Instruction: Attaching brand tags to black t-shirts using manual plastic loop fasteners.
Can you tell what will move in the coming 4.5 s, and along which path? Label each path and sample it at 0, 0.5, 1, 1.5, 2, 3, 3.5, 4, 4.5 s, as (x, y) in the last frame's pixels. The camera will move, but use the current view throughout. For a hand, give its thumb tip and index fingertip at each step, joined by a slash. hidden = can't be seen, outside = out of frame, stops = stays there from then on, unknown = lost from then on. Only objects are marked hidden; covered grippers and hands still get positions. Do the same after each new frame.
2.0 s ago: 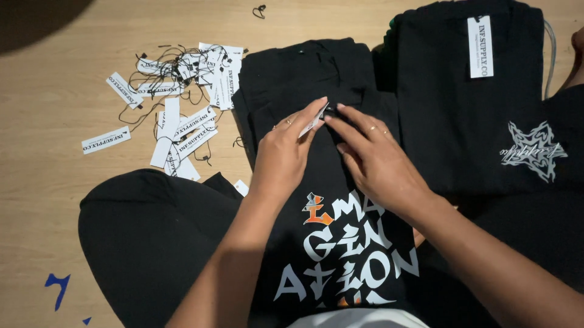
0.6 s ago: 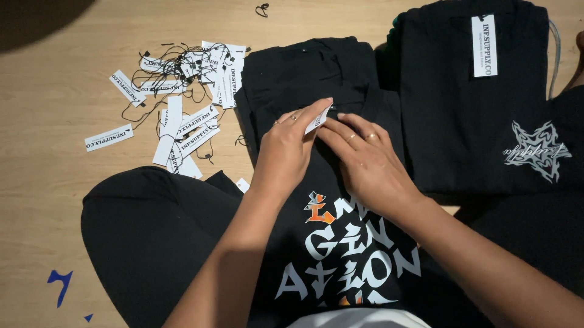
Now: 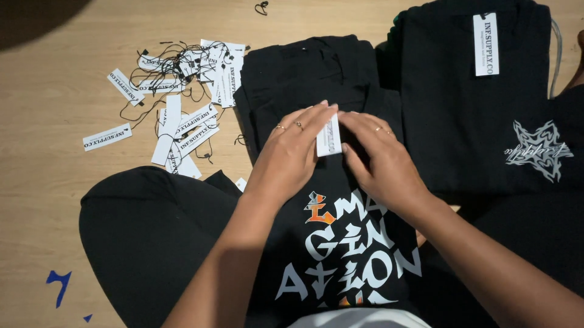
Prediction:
black t-shirt with white and orange graffiti lettering: (334, 208) (334, 208) (334, 208) (334, 208) (332, 212) (331, 206) (334, 196) (347, 196) (449, 135)
white brand tag with black loop: (328, 135) (328, 127) (329, 134) (505, 36) stops
left hand: (312, 136)/(338, 107) (314, 138)/(335, 105) (325, 125)/(337, 107) (329, 144)/(332, 110) (274, 137)/(253, 114) (268, 128)/(252, 133) (274, 143)/(243, 118) (295, 162)/(289, 128) (386, 104)/(392, 66)
right hand: (348, 148)/(337, 116) (337, 140)/(343, 126) (339, 143)/(335, 133) (349, 144)/(358, 108) (387, 132)/(403, 109) (384, 128)/(398, 121) (390, 143)/(419, 119) (401, 169)/(395, 126) (497, 121)/(505, 74)

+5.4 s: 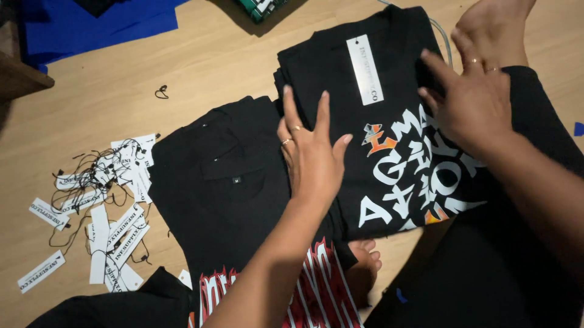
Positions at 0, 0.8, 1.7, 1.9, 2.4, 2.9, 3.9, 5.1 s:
black t-shirt with white and orange graffiti lettering: (383, 128) (370, 127) stops
left hand: (343, 141)/(328, 94) (245, 188)/(216, 161) (260, 205)/(242, 175) (262, 210)/(244, 179) (248, 185)/(232, 154) (250, 195)/(241, 168) (239, 204)/(220, 173) (179, 211)/(175, 215)
right hand: (427, 92)/(425, 55) (329, 148)/(327, 105) (277, 207)/(275, 173) (281, 213)/(279, 178) (261, 194)/(244, 159) (262, 200)/(251, 171) (252, 207)/(244, 174) (262, 217)/(248, 190)

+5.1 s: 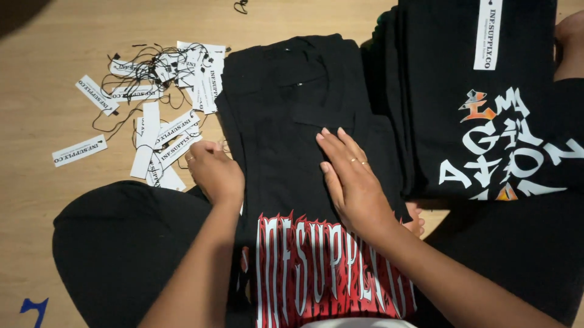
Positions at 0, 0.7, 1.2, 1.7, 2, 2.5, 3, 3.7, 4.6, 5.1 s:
white brand tag with black loop: hidden (214, 126) (231, 202) stops
left hand: (218, 144)/(214, 147) (284, 165)/(299, 150) (309, 132)/(310, 125) (307, 133)/(303, 122) (319, 149)/(322, 140) (315, 134)/(316, 132) (310, 135)/(308, 135) (317, 129)/(315, 127) (317, 127)/(321, 123) (321, 131)/(323, 127)
right hand: (325, 167)/(318, 136) (323, 162)/(315, 133) (327, 145)/(318, 117) (322, 146)/(323, 143) (328, 140)/(328, 142) (330, 138)/(330, 128) (327, 137)/(330, 123) (327, 131)/(329, 128) (325, 132)/(329, 125) (329, 135)/(332, 127)

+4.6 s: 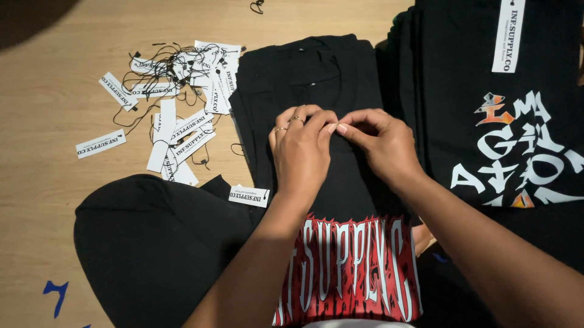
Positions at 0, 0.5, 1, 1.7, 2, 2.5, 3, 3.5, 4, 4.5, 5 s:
white brand tag with black loop: (249, 196) (249, 196) (249, 196) (250, 195) (251, 194) (250, 195) (251, 195) (250, 195) (251, 195) (255, 183) (257, 168)
left hand: (332, 126)/(336, 122) (336, 131)/(337, 126) (334, 129)/(331, 128) (336, 129)/(335, 121) (336, 130)/(336, 122) (332, 129)/(334, 127) (336, 130)/(343, 124) (332, 128)/(336, 126) (335, 133)/(337, 128) (335, 131)/(339, 125) (332, 127)/(313, 123)
right hand: (339, 132)/(344, 125) (343, 135)/(346, 127) (341, 136)/(345, 129) (343, 135)/(342, 127) (344, 131)/(344, 126) (343, 133)/(346, 127) (345, 132)/(349, 129) (345, 135)/(347, 130) (347, 136)/(348, 133) (361, 121)/(360, 118) (375, 113)/(373, 114)

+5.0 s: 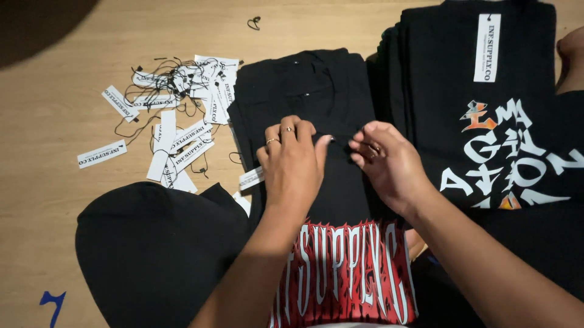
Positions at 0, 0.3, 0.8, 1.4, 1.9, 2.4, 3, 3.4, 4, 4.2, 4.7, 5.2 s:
white brand tag with black loop: (255, 177) (272, 182) (302, 191) (325, 178) (333, 176) (327, 183) (330, 168) (327, 175) stops
left hand: (328, 139)/(310, 135) (308, 150)/(291, 143) (317, 183)/(298, 161) (327, 156)/(321, 149) (335, 161)/(330, 141) (338, 167)/(338, 159) (340, 167)/(340, 164) (342, 168)/(342, 165) (344, 168)/(342, 161) (347, 168)/(346, 163) (346, 165)/(346, 147) (342, 162)/(336, 145)
right hand: (369, 127)/(367, 127) (362, 144)/(362, 142) (358, 153)/(356, 150) (362, 160)/(358, 158) (364, 178)/(363, 180) (374, 175)/(370, 172) (381, 189)/(381, 171) (353, 149)/(351, 143) (358, 186)/(361, 182) (359, 183)/(363, 185) (355, 187)/(367, 179) (352, 182)/(359, 170)

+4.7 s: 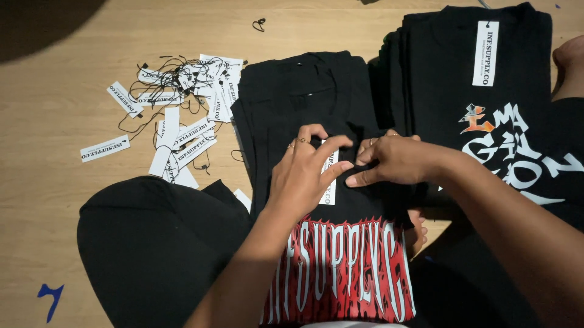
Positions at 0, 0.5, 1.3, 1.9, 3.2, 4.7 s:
white brand tag with black loop: (328, 173) (326, 174) (326, 175) (325, 172) (328, 171) (332, 138)
left hand: (345, 164)/(345, 147) (341, 161)/(335, 144) (337, 158)/(338, 141) (322, 152)/(329, 128) (326, 177)/(331, 145) (328, 163)/(330, 131)
right hand: (353, 187)/(365, 179) (350, 181)/(357, 170) (346, 186)/(354, 182) (356, 153)/(344, 162) (341, 178)/(351, 168) (346, 183)/(330, 148)

